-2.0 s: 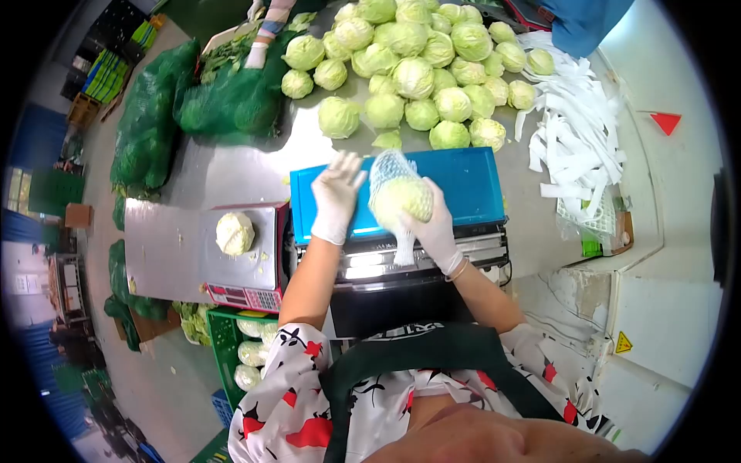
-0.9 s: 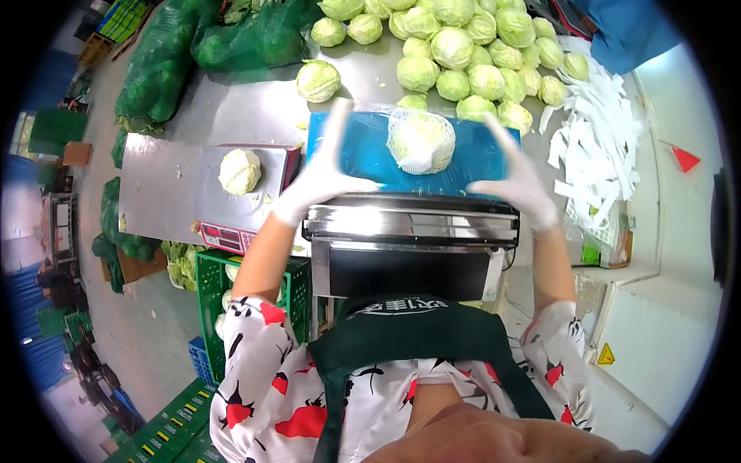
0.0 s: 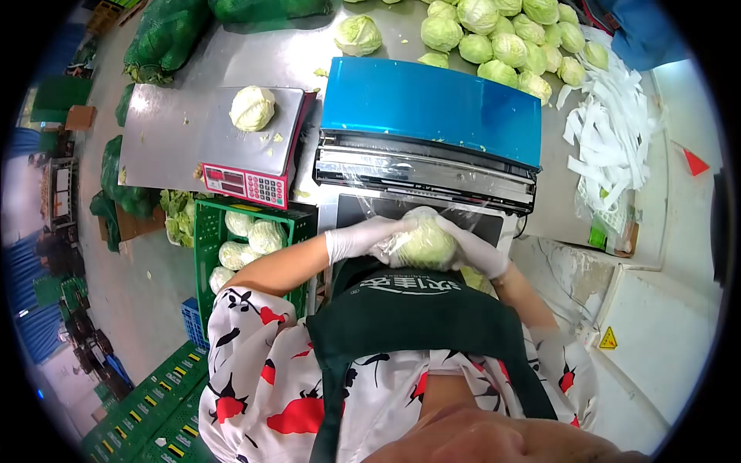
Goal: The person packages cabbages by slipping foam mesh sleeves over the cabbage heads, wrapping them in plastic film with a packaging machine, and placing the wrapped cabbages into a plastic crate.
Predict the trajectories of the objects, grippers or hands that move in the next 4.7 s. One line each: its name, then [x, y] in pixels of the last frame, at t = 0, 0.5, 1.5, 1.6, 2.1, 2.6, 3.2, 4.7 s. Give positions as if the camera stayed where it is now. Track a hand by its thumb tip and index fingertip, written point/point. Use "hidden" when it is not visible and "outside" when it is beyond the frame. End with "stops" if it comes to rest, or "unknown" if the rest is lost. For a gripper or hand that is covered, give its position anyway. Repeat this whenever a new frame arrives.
pale green cabbage: [421, 242] [416, 238] [370, 282] [334, 276] [262, 306] hidden hidden hidden
whitish cabbage: [252, 109] [252, 109] [252, 109] [252, 109] [252, 109] [253, 102] [464, 99] [448, 100]
white foam mesh sleeve: [421, 236] [415, 235] [372, 281] [336, 275] [262, 306] hidden hidden hidden
clear plastic film sheet: [417, 235] [411, 238] [343, 296] [319, 284] [264, 305] hidden hidden hidden
left hand: [416, 223]/[413, 239] [364, 241]/[370, 223] [367, 250]/[389, 241] [326, 248]/[346, 243] [239, 269]/[231, 270] [264, 102]/[234, 88] [469, 124]/[466, 73] [390, 148]/[418, 146]
right hand: [442, 224]/[427, 239] [479, 248]/[472, 254] [414, 229]/[409, 218] [410, 222]/[404, 212] [403, 217]/[396, 213] [531, 179]/[528, 171] [573, 155]/[574, 142] [500, 159]/[488, 150]

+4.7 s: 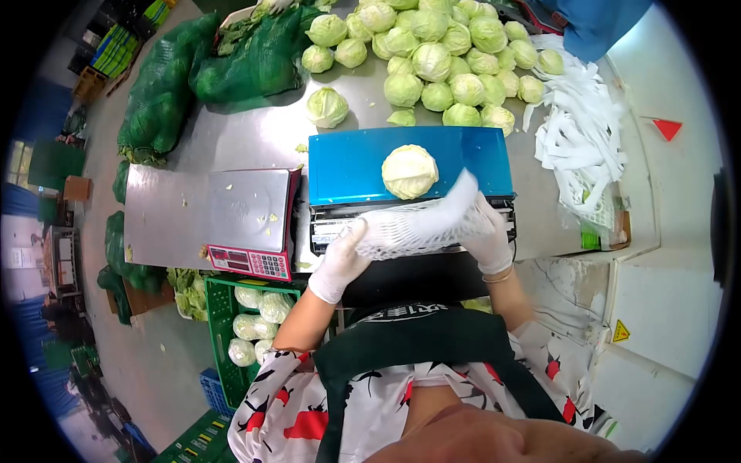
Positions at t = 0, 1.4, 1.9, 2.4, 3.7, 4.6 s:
whitish cabbage: [410, 171] [428, 171] [433, 158] [445, 148] [404, 290] [412, 324]
white foam mesh sleeve: [419, 227] [426, 162] [432, 159] [445, 148] [404, 290] [412, 324]
clear plastic film sheet: hidden hidden [422, 230] [442, 158] [402, 290] [413, 323]
left hand: [368, 225]/[392, 217] [335, 163]/[325, 146] [364, 247]/[371, 239] [428, 180]/[421, 114] [363, 303]/[365, 298] [378, 300]/[373, 277]
right hand: [467, 208]/[455, 203] [437, 192]/[459, 162] [482, 236]/[479, 233] [458, 181]/[465, 125] [456, 293]/[456, 295] [394, 315]/[388, 311]

